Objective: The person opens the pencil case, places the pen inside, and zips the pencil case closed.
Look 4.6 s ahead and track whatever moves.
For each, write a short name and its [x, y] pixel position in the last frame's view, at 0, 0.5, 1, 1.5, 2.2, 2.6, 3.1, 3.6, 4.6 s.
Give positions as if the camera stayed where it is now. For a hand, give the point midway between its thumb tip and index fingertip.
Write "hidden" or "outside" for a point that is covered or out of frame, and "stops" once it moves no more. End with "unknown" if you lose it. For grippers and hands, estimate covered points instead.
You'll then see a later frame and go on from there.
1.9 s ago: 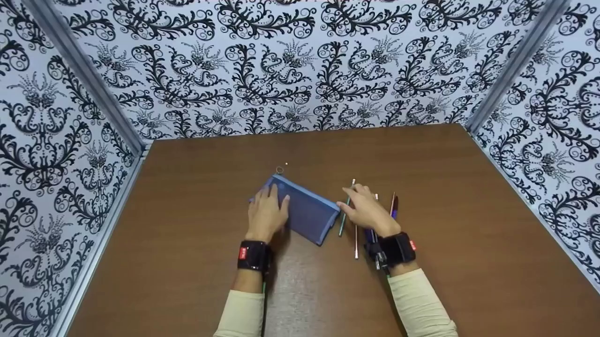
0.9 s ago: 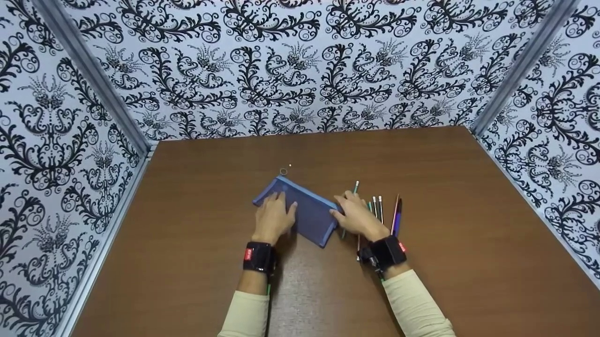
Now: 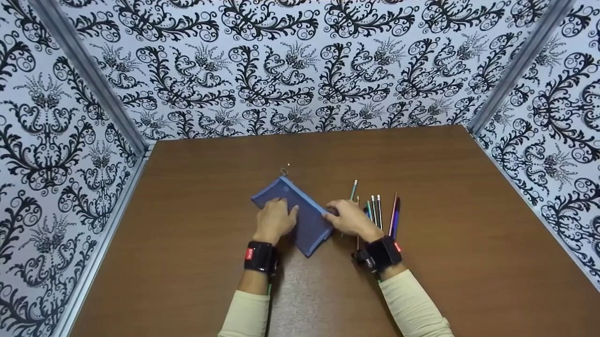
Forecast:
left hand: [293, 208] [294, 210] [295, 208] [296, 202] [296, 205] [294, 208] [296, 204] [294, 199] [291, 192]
right hand: [326, 213] [321, 222] [319, 229] [310, 227] [304, 235] [302, 236] [305, 234] [310, 229] [334, 211]

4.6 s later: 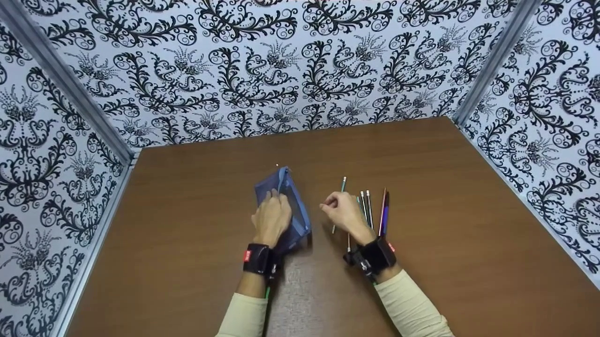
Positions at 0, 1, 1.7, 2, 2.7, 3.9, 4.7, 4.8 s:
right hand: [324, 209] [365, 197] [388, 202] [389, 205] [390, 211] stops

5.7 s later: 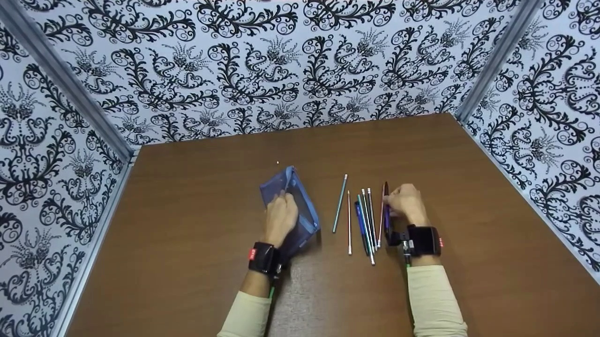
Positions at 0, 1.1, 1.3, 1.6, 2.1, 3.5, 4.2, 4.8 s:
blue mesh pencil case: [291, 213] [291, 214] [291, 214] [291, 214] [293, 213] [299, 214] stops
purple and black pen: [387, 207] [379, 198] [375, 196] [369, 194] [360, 191] [331, 194] [321, 198] [317, 201]
left hand: [287, 194] [289, 195] [288, 194] [288, 194] [289, 194] [295, 195] stops
right hand: [388, 204] [382, 194] [378, 192] [374, 189] [365, 187] [335, 191] [324, 199] [319, 203]

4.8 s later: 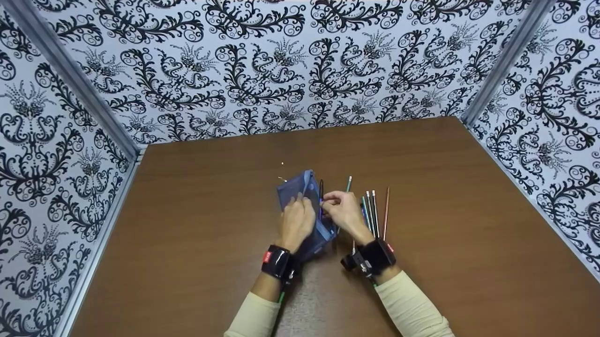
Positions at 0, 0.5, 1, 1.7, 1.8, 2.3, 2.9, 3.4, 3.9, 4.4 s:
right hand: [324, 204] [322, 206] [325, 205] [337, 202] [343, 199] [364, 192] [386, 195] [388, 202] [390, 215] [388, 215]

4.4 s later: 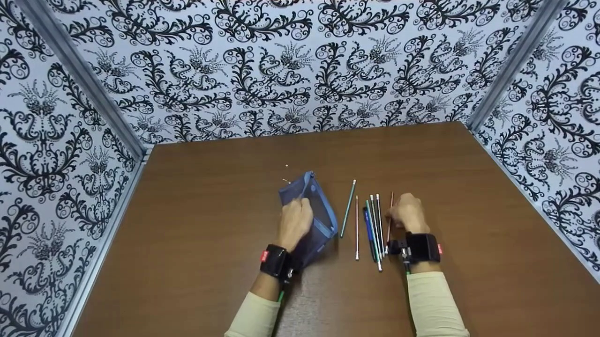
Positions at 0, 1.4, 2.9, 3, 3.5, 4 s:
red striped pencil: [390, 223] [392, 221] [390, 214] [390, 213] [388, 208] [387, 204]
right hand: [391, 219] [397, 218] [393, 206] [394, 204] [393, 199] [393, 195]

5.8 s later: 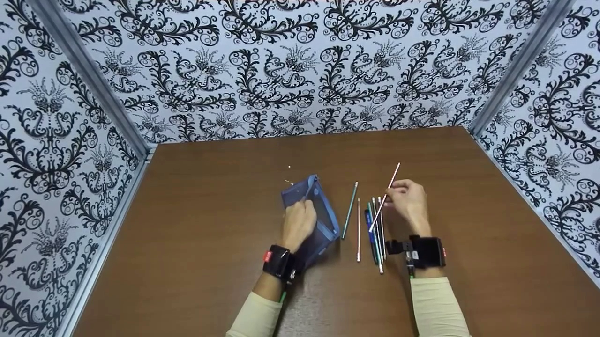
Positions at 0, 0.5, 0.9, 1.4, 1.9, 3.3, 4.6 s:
red striped pencil: [384, 198] [381, 195] [379, 194] [376, 193] [372, 192] [362, 191] [348, 196]
right hand: [391, 191] [389, 188] [386, 188] [382, 188] [379, 187] [368, 185] [352, 191]

